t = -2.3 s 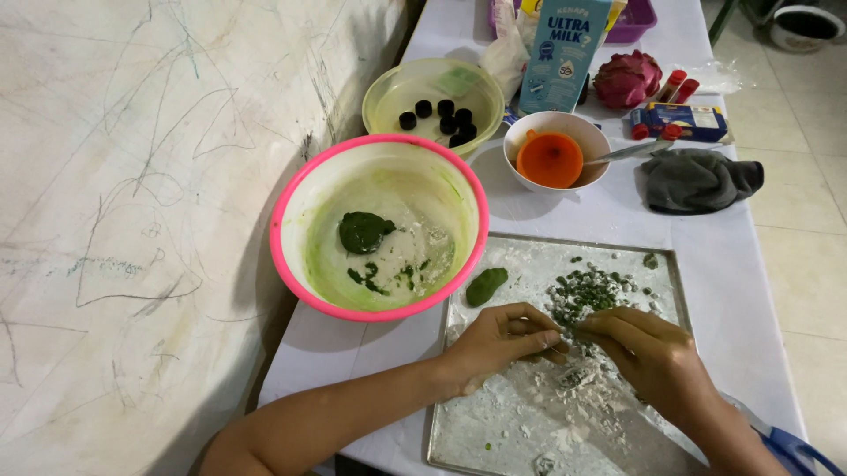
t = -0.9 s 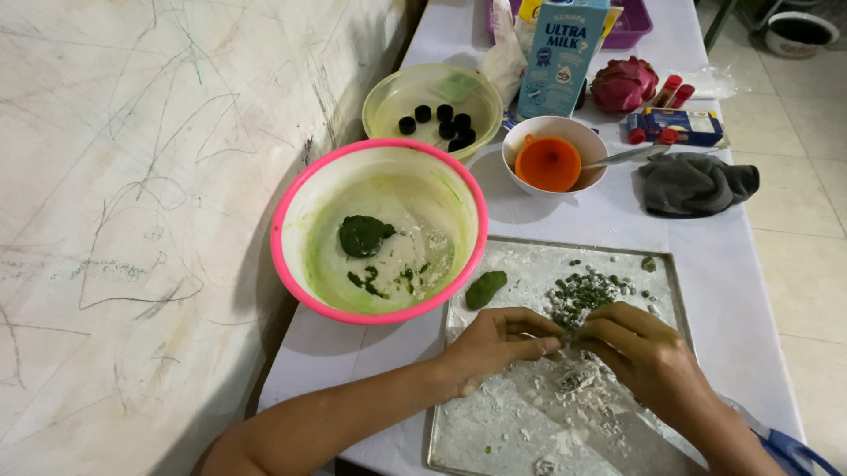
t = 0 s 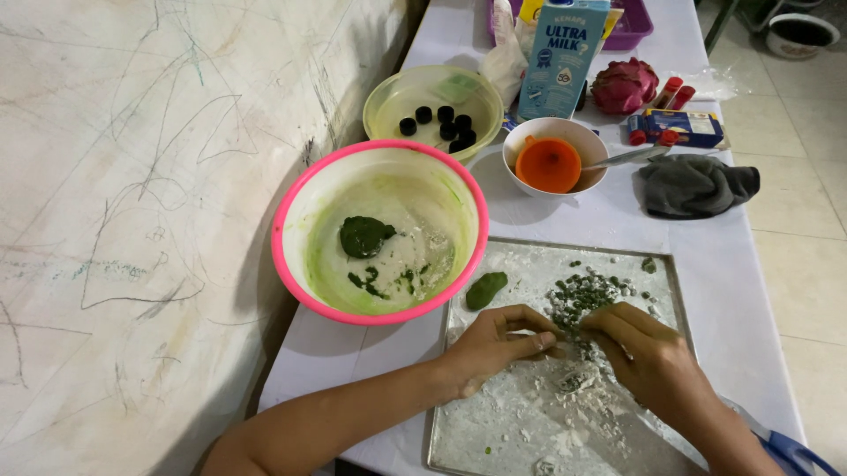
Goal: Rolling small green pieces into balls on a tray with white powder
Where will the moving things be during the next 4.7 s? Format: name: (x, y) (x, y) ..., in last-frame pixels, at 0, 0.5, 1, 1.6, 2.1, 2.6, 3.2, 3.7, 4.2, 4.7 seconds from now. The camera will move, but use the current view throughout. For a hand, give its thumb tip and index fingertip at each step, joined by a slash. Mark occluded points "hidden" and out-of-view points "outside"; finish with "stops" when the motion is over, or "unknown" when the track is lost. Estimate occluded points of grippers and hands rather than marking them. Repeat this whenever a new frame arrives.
left hand: (553, 342)/(554, 332) (553, 356)/(546, 329) (554, 354)/(544, 311) (552, 349)/(530, 301) (551, 340)/(538, 320) (553, 341)/(556, 328) (548, 331)/(551, 324) (543, 324)/(553, 324) (554, 341)/(561, 340) (557, 354)/(566, 344)
right hand: (592, 334)/(582, 324) (569, 358)/(557, 334) (567, 362)/(563, 340) (574, 351)/(579, 344) (579, 350)/(566, 335) (591, 339)/(571, 326) (582, 341)/(582, 333) (622, 331)/(576, 316) (570, 359)/(558, 335) (578, 358)/(564, 341)

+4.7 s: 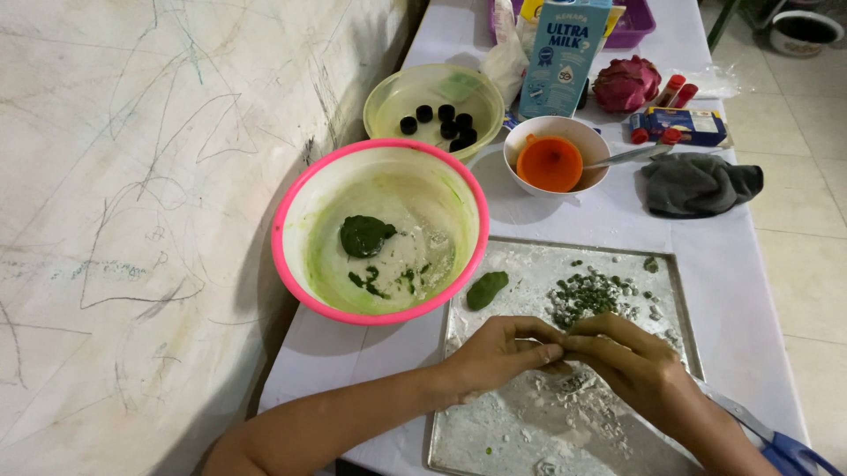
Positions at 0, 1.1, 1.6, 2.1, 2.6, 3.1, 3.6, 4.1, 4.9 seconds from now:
small green dough piece: (559, 348) (557, 342) (549, 340) (546, 333) (553, 335) (550, 337) (555, 340) (557, 341) (553, 334)
left hand: (558, 353)/(568, 343) (557, 350)/(558, 344) (551, 337)/(564, 323) (556, 349)/(561, 328) (548, 335)/(565, 323) (549, 334)/(565, 328) (553, 347)/(539, 320) (551, 349)/(533, 317) (551, 339)/(546, 329)
right hand: (579, 358)/(566, 341) (580, 346)/(562, 326) (590, 342)/(571, 329) (593, 334)/(574, 327) (587, 336)/(579, 320) (595, 330)/(574, 320) (568, 360)/(558, 336) (570, 360)/(562, 341) (571, 358)/(574, 349)

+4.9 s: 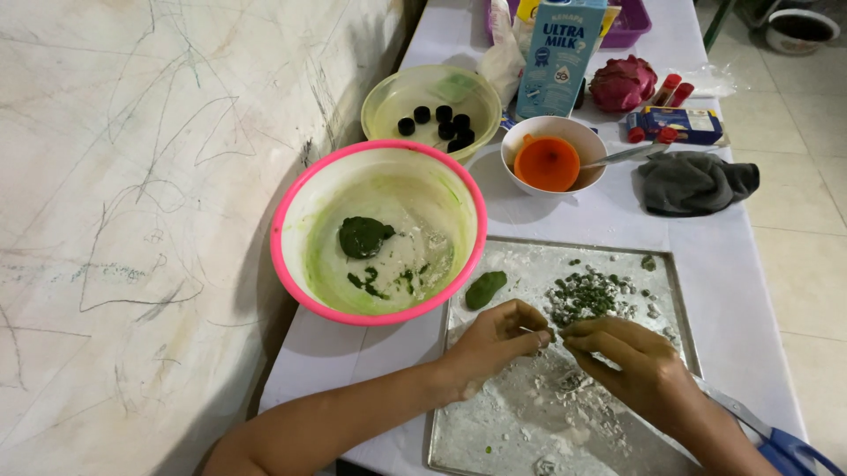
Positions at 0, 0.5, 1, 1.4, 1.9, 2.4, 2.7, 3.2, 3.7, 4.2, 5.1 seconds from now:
left hand: (548, 339)/(543, 329) (548, 335)/(555, 323) (549, 338)/(556, 329) (544, 328)/(559, 329) (548, 334)/(558, 325) (542, 328)/(551, 318) (543, 327)/(553, 310) (557, 354)/(565, 337) (555, 346)/(559, 337) (551, 340)/(553, 328) (553, 343)/(551, 328)
right hand: (569, 357)/(572, 348) (576, 353)/(568, 341) (590, 341)/(565, 330) (575, 346)/(575, 333) (581, 338)/(578, 328) (586, 338)/(582, 321) (596, 325)/(579, 305) (574, 355)/(562, 337) (571, 351)/(573, 340) (569, 352)/(567, 332) (580, 345)/(568, 334)

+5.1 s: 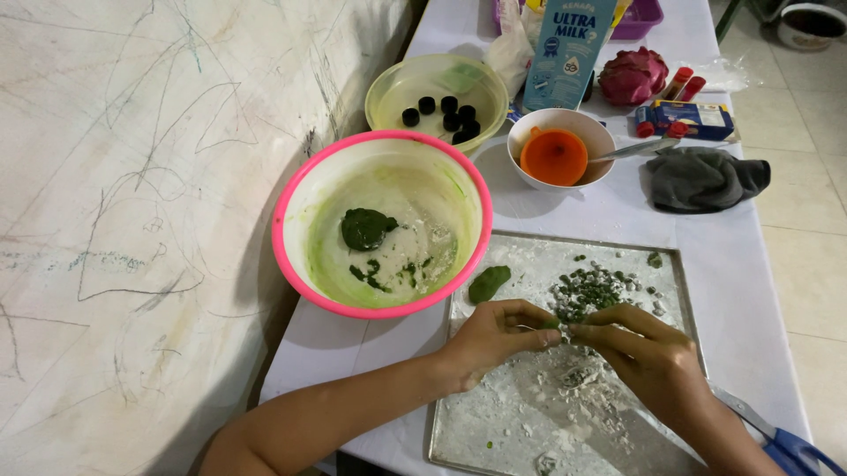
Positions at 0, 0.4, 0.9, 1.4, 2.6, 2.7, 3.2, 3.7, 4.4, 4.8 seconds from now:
left hand: (558, 339)/(555, 324) (554, 336)/(563, 322) (554, 332)/(564, 323) (559, 348)/(568, 337) (559, 341)/(562, 332) (558, 340)/(562, 330) (560, 351)/(562, 327) (555, 327)/(561, 329) (559, 347)/(566, 335) (560, 346)/(567, 333)
right hand: (585, 342)/(573, 330) (590, 338)/(575, 325) (602, 319)/(578, 307) (579, 349)/(564, 332) (593, 333)/(573, 321) (588, 336)/(580, 324) (594, 333)/(579, 318) (596, 326)/(589, 316) (574, 349)/(563, 330) (570, 349)/(570, 331)

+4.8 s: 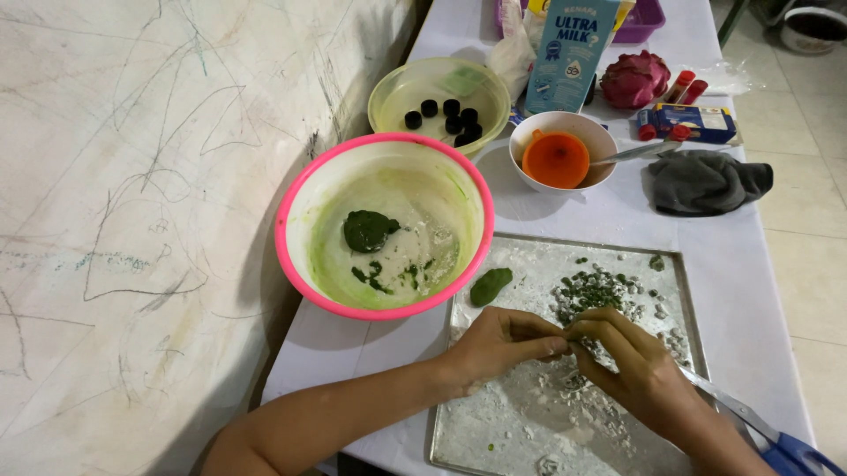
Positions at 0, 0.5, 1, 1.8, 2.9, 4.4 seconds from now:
left hand: (561, 349)/(568, 336) (554, 331)/(558, 321) (554, 332)/(558, 320) (554, 333)/(566, 321) (565, 355)/(574, 342) (558, 338)/(561, 331)
right hand: (571, 351)/(572, 333) (584, 341)/(579, 327) (590, 340)/(579, 327) (593, 332)/(592, 324) (577, 349)/(574, 336) (582, 341)/(577, 326)

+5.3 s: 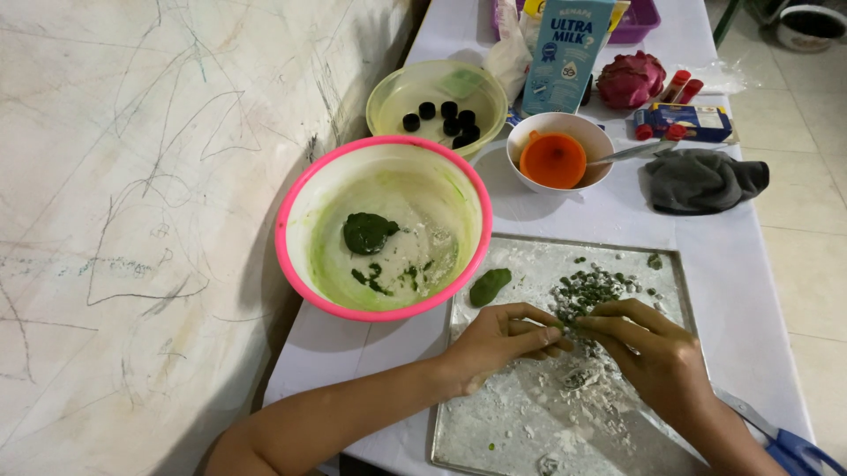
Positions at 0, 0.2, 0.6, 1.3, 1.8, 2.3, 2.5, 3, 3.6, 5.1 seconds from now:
small green dough piece: (559, 335) (559, 335) (556, 337) (563, 340) (562, 335) (561, 335) (557, 337) (560, 331) (556, 326) (539, 305)
left hand: (557, 337)/(561, 329) (556, 335)/(561, 327) (554, 337)/(561, 329) (559, 350)/(568, 340) (557, 339)/(560, 330) (556, 338)/(560, 328) (554, 331)/(560, 325) (554, 336)/(558, 321) (554, 335)/(550, 316) (541, 311)/(528, 292)
right hand: (591, 334)/(580, 320) (594, 332)/(582, 321) (592, 325)/(575, 300) (572, 353)/(566, 334) (579, 344)/(577, 335) (582, 343)/(578, 331) (584, 340)/(581, 328) (602, 329)/(581, 312) (603, 317)/(585, 291) (604, 321)/(607, 311)

